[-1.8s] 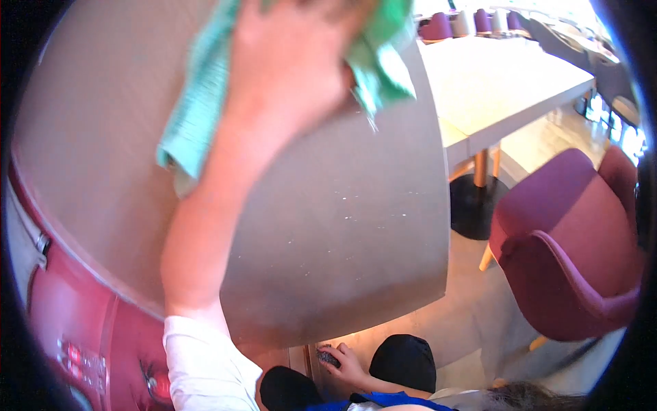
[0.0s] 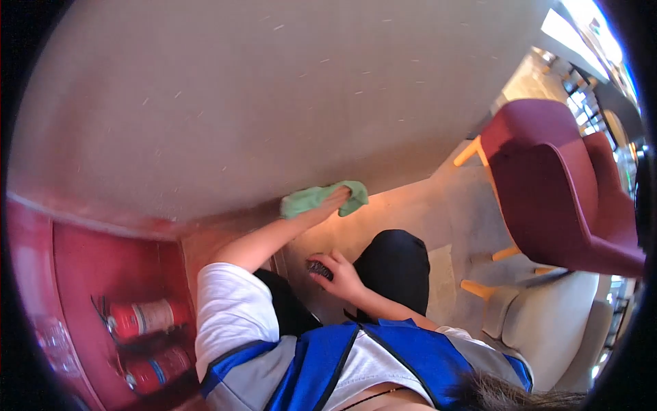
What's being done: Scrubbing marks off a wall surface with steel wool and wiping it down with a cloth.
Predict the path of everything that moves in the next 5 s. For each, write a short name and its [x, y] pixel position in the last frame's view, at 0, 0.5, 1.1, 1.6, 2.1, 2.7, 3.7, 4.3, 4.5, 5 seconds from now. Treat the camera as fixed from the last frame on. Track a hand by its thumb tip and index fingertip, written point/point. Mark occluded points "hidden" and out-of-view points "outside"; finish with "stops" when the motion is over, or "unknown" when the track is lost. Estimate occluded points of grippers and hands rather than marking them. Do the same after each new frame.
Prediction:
green cleaning cloth: [323, 198] [133, 171] [262, 211] [264, 207] [284, 184] [269, 194] [276, 185] [274, 187] stops
steel wool scrubber: [319, 269] [350, 236] [379, 213] [487, 119] outside hidden hidden hidden hidden outside
left hand: [338, 203]/[347, 189] [159, 175]/[143, 165] [284, 200]/[275, 190] [283, 211]/[284, 204] [304, 178]/[303, 172] [284, 191]/[283, 182] [299, 184]/[294, 175] [294, 184]/[286, 173] [290, 180]/[289, 175] [293, 184]/[292, 183]
right hand: [315, 276]/[313, 259] [360, 223]/[341, 223] [397, 189]/[364, 196] [514, 121]/[489, 80] outside unknown

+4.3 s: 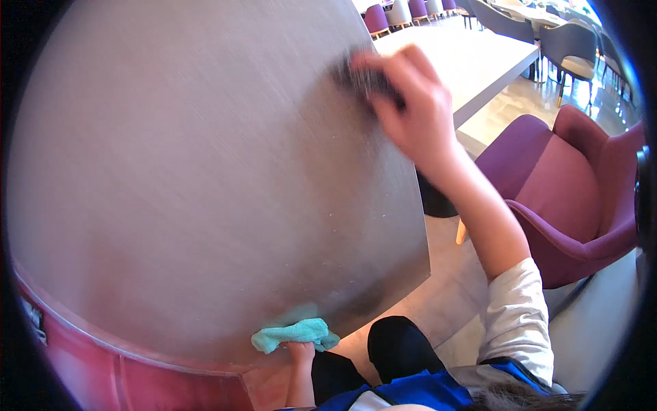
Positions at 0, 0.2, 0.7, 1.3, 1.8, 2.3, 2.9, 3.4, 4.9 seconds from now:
green cleaning cloth: [296, 334] [296, 334] [295, 337] [297, 333] [329, 353] [342, 360] [349, 360] [359, 366] [364, 362]
steel wool scrubber: [364, 79] [355, 94] [385, 128] [282, 96] [227, 126] [144, 107] [241, 91] [314, 237] [323, 216]
left hand: [308, 329]/[302, 322] [305, 326]/[304, 322] [308, 328]/[308, 327] [316, 326]/[311, 321] [323, 349]/[321, 344] [331, 344]/[338, 344] [346, 349]/[344, 346] [357, 353]/[355, 350] [368, 350]/[373, 349]
right hand: [378, 93]/[361, 67] [362, 105]/[354, 79] [386, 138]/[380, 109] [296, 109]/[267, 91] [213, 132]/[216, 107] [167, 125]/[155, 104] [206, 63]/[219, 41] [326, 243]/[306, 236] [350, 215]/[322, 216]

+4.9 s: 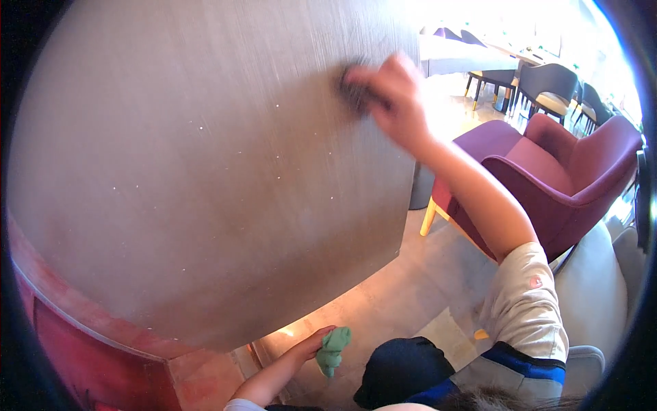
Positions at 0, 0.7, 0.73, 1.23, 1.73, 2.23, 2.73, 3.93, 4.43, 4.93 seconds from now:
green cleaning cloth: [333, 349] [335, 357] [335, 357] [336, 361] [331, 362] [333, 363] [331, 363] [333, 360] [336, 361] [338, 364]
steel wool scrubber: [358, 88] [375, 67] [376, 57] [367, 80] [371, 59] [367, 91] [364, 92] [368, 146] [425, 68] [413, 46]
left hand: [338, 333]/[344, 334] [343, 341]/[347, 343] [343, 341]/[347, 343] [342, 346]/[347, 347] [339, 347]/[344, 349] [341, 350]/[345, 351] [338, 347]/[340, 350] [339, 346]/[344, 350] stops
right hand: [382, 98]/[363, 79] [378, 77]/[367, 54] [378, 70]/[369, 46] [374, 93]/[362, 69] [376, 76]/[363, 51] [376, 113]/[362, 89] [373, 111]/[360, 86] [392, 148]/[374, 146] [425, 79]/[428, 62] [409, 27]/[411, 23]

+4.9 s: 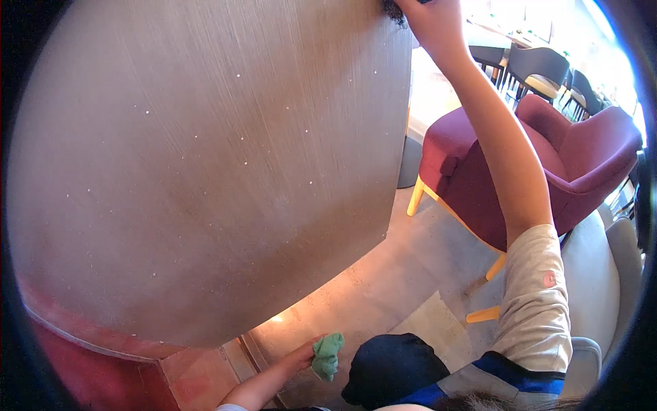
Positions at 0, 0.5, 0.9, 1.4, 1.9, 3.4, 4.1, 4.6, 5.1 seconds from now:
green cleaning cloth: [327, 356] [323, 342] [321, 346] [312, 348] [306, 344] [324, 346] stops
steel wool scrubber: [394, 9] [395, 53] [397, 82] [388, 35] [386, 55] [339, 72] [344, 118] [384, 82] [380, 63]
left hand: [330, 340]/[336, 342] [326, 330]/[332, 331] [324, 333]/[330, 332] [313, 333]/[321, 334] [299, 328]/[308, 330] [318, 331]/[329, 331] stops
right hand: outside [385, 51]/[396, 41] [395, 82]/[400, 74] [382, 33]/[389, 25] [374, 48]/[389, 46] [328, 70]/[345, 59] [331, 116]/[345, 106] [367, 73]/[376, 81] [362, 49]/[370, 62]

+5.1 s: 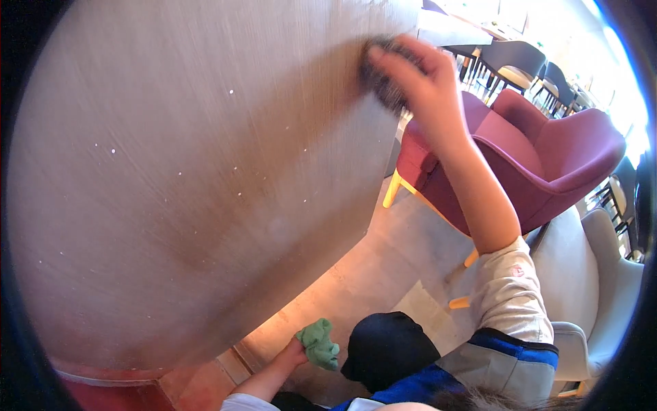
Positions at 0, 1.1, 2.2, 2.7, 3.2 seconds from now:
steel wool scrubber: [388, 72] [386, 106] [402, 132] [394, 144] [405, 81]
right hand: [371, 55]/[375, 68] [373, 100]/[373, 102] [394, 121]/[402, 127] [391, 135]/[392, 134] [404, 67]/[407, 73]

